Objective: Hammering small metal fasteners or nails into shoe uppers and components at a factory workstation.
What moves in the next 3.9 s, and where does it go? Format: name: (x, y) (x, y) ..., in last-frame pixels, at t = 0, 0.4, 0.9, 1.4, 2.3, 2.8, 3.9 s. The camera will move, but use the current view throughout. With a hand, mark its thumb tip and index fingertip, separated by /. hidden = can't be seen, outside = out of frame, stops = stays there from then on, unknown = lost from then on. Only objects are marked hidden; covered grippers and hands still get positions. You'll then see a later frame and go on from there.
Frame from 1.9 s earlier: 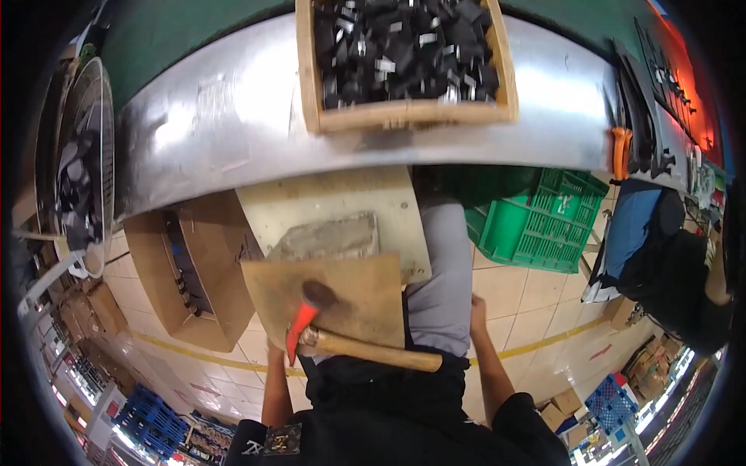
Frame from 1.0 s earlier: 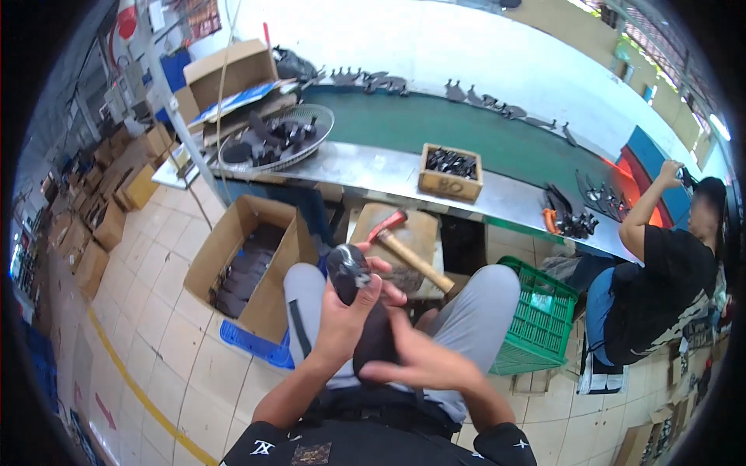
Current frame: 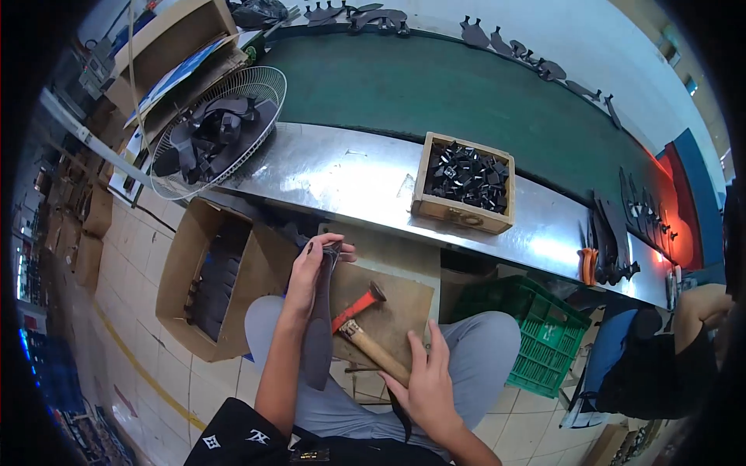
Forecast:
red-headed hammer with wooden handle: (365, 343) (370, 331) (365, 317) (382, 321) (553, 386) (544, 389) (524, 403)
dark high-heel shoe sole: (319, 320) (324, 307) (328, 284) (344, 298) (393, 320) stops
left hand: (318, 242)/(343, 242) (316, 242)/(341, 240) (318, 224)/(343, 222) (316, 228)/(340, 222) (462, 181)/(460, 171) (441, 159)/(436, 157) (448, 150)/(439, 148)
right hand: (391, 372)/(410, 337) (386, 365)/(399, 326) (385, 349)/(397, 313) (409, 335)/(420, 306) (523, 380)/(514, 393) (516, 378)/(506, 388) (495, 385)/(486, 376)

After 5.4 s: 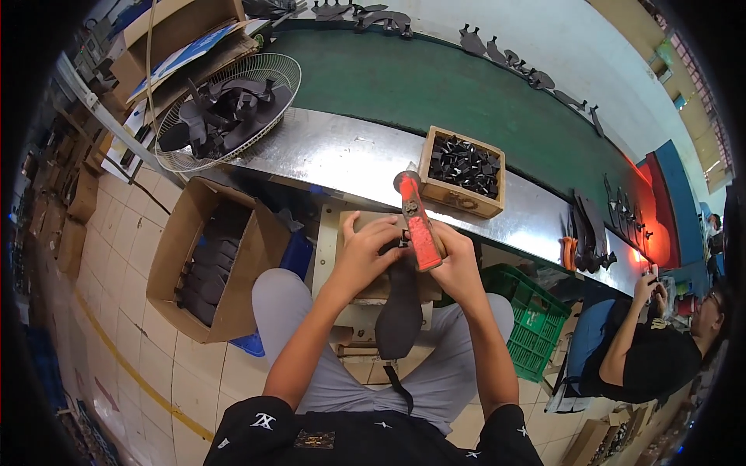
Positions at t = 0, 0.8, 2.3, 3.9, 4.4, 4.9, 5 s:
red-headed hammer with wooden handle: (427, 241) (451, 245) (403, 273) (397, 285) (397, 285) (467, 310) (489, 327)
dark high-heel shoe sole: (401, 301) (401, 304) (413, 410) hidden hidden hidden hidden
dark high-heel shoe sole: hidden hidden hidden (605, 232) (401, 284) (387, 285) (395, 284)
small black heel tip with pin: (403, 236) (404, 240) (427, 359) hidden hidden hidden hidden
left hand: (401, 252)/(400, 234) (403, 252)/(401, 235) (423, 378)/(407, 372) (340, 191)/(330, 159) (415, 268)/(413, 235) (393, 210)/(378, 187) (408, 195)/(388, 166)
right hand: (419, 249)/(419, 233) (434, 267)/(436, 248) (412, 290)/(412, 261) (601, 229)/(599, 233) (443, 273)/(457, 234) (463, 331)/(471, 312) (473, 336)/(476, 321)

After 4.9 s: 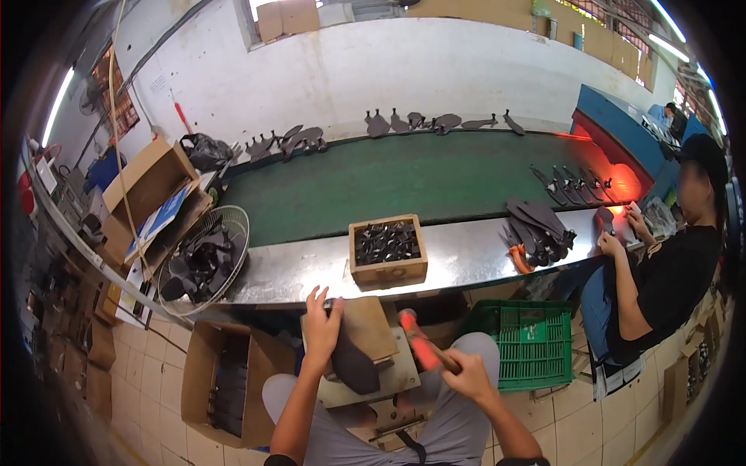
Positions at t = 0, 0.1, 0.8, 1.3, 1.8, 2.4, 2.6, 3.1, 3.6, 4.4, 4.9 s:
red-headed hammer with wooden handle: (438, 354) (460, 360) (462, 363) (498, 396) (477, 408) (451, 402) (452, 397) (423, 343) (371, 301) (362, 314) (371, 330)
dark high-heel shoe sole: (347, 355) (354, 353) (350, 351) (350, 351) (350, 351) (350, 351) (350, 351) (362, 354) (372, 367) stops
small black heel tip with pin: hidden hidden hidden (360, 243) (390, 415) (408, 413) (409, 403) (389, 348) (351, 315) stops
left hand: (341, 301)/(327, 288) (350, 286)/(328, 270) (376, 240)/(380, 230) (362, 249)/(361, 245) (377, 417)/(383, 398) (397, 422)/(399, 409) (377, 368)/(374, 352) (353, 311)/(348, 300) (359, 325)/(350, 314) stops
right hand: (441, 372)/(442, 354) (446, 372)/(446, 360) (444, 363)/(437, 356) (475, 396)/(470, 384) (451, 409)/(447, 398) (415, 415)/(414, 404) (418, 406)/(417, 400) (396, 354)/(397, 344) (360, 317)/(358, 306) (360, 325)/(355, 309) (367, 344)/(367, 333)

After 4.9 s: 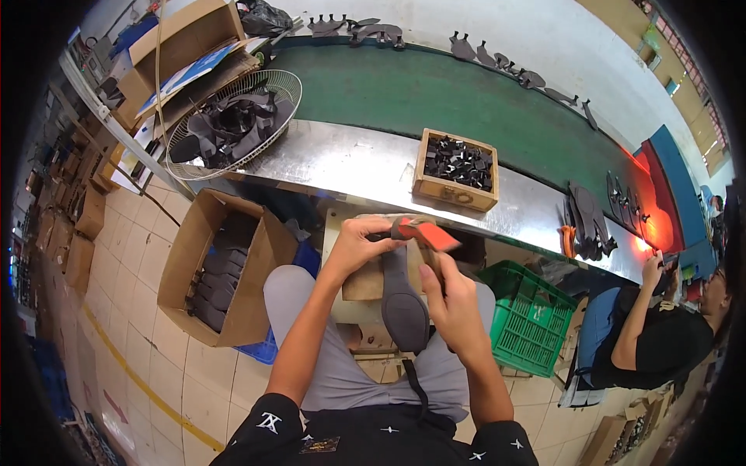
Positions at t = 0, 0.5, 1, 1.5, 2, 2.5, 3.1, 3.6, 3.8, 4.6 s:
red-headed hammer with wooden handle: (429, 254) (445, 247) (464, 247) (429, 241) (409, 279) stops
dark high-heel shoe sole: (401, 298) (398, 298) (399, 298) (392, 350) (389, 415) (388, 454) (379, 388) (300, 231) (282, 186) (253, 96)
small black heel tip with pin: (394, 233) (395, 234) (394, 235) (406, 291) (431, 375) (455, 438) hidden hidden hidden hidden
left hand: (398, 244)/(399, 230) (397, 251)/(389, 217) (397, 263)/(362, 201) (402, 303)/(405, 291) (426, 391)/(433, 402) (433, 453)/(441, 457) (405, 344)/(392, 349) (198, 117)/(174, 113) (268, 156)/(249, 133) (465, 258)/(480, 218)
right hand: (424, 270)/(424, 257) (440, 271)/(442, 246) (441, 272)/(452, 240) (425, 256)/(431, 239) (436, 387)/(424, 363) (454, 454)/(449, 420) (468, 361)/(452, 360) (478, 343)/(472, 352) (576, 289)/(569, 294) (595, 178)/(594, 186)

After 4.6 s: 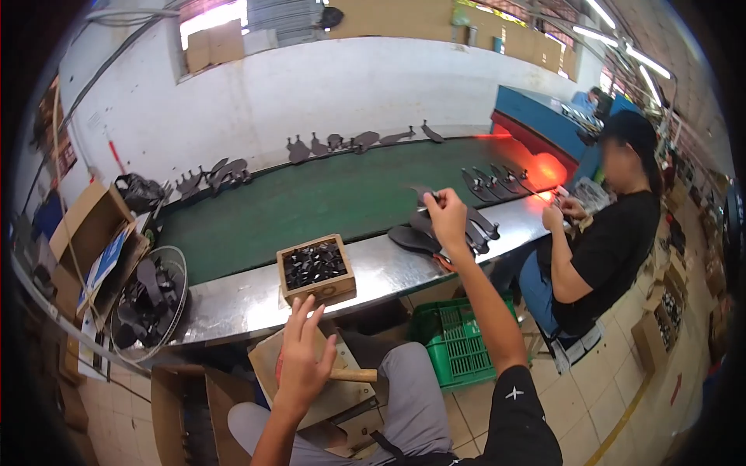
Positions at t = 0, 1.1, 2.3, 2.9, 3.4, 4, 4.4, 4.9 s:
red-headed hammer with wooden handle: (338, 374) (415, 389) (425, 391) (403, 345) (371, 373) (302, 332) (295, 346) (303, 346)
dark high-heel shoe sole: (427, 197) (309, 366) (310, 382) (310, 382) (310, 382) (323, 388) (327, 392) (318, 392)
small black heel tip with pin: hidden hidden hidden (316, 327) (321, 385) (291, 349) stops
left hand: (329, 340)/(317, 307) (281, 338)/(277, 339) (300, 267)/(297, 265) (316, 336)/(309, 330) (327, 394)/(309, 390) (299, 353)/(289, 345) stops
right hand: (421, 197)/(427, 204) (395, 400)/(395, 397) (403, 399)/(400, 402) (364, 351)/(357, 339) (331, 399)/(327, 379) (297, 349)/(294, 337) (301, 353)/(295, 343) (306, 359)/(303, 347)

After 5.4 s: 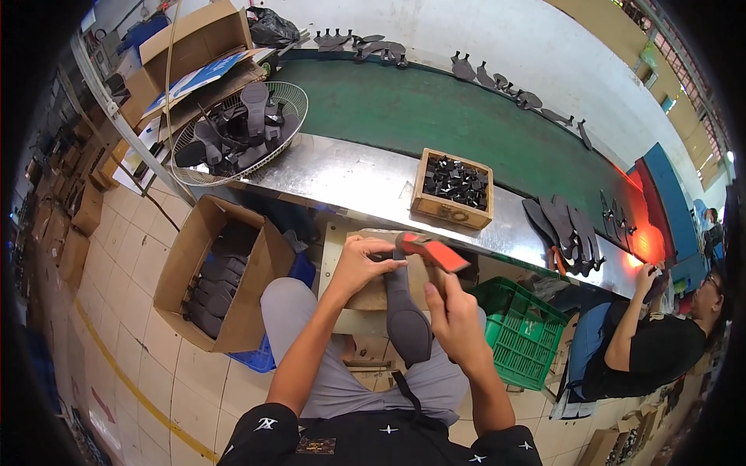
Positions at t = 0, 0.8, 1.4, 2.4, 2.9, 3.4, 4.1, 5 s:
red-headed hammer with wooden handle: (435, 270) (461, 280) (402, 285) (412, 292) (412, 292) (412, 292) (461, 335) (507, 337)
dark high-heel shoe sole: (404, 312) (407, 309) (411, 398) (427, 439) (279, 101) stops
dark high-heel shoe sole: hidden hidden hidden hidden (583, 232) (499, 210) (392, 273) (405, 283)
small black heel tip with pin: (399, 255) (400, 254) (418, 359) (463, 420) hidden hidden hidden hidden
left hand: (399, 265)/(395, 252) (400, 276)/(397, 241) (418, 374)/(409, 375) (447, 436)/(445, 446) (198, 134)/(186, 133) (420, 259)/(413, 198) (388, 214)/(382, 197) (431, 192)/(432, 189)
right hand: (426, 290)/(430, 268) (431, 295)/(435, 281) (408, 292)/(408, 265) (462, 425)/(450, 405) (575, 247)/(582, 247) (493, 213)/(488, 212) (465, 363)/(469, 355) (484, 332)/(480, 323)

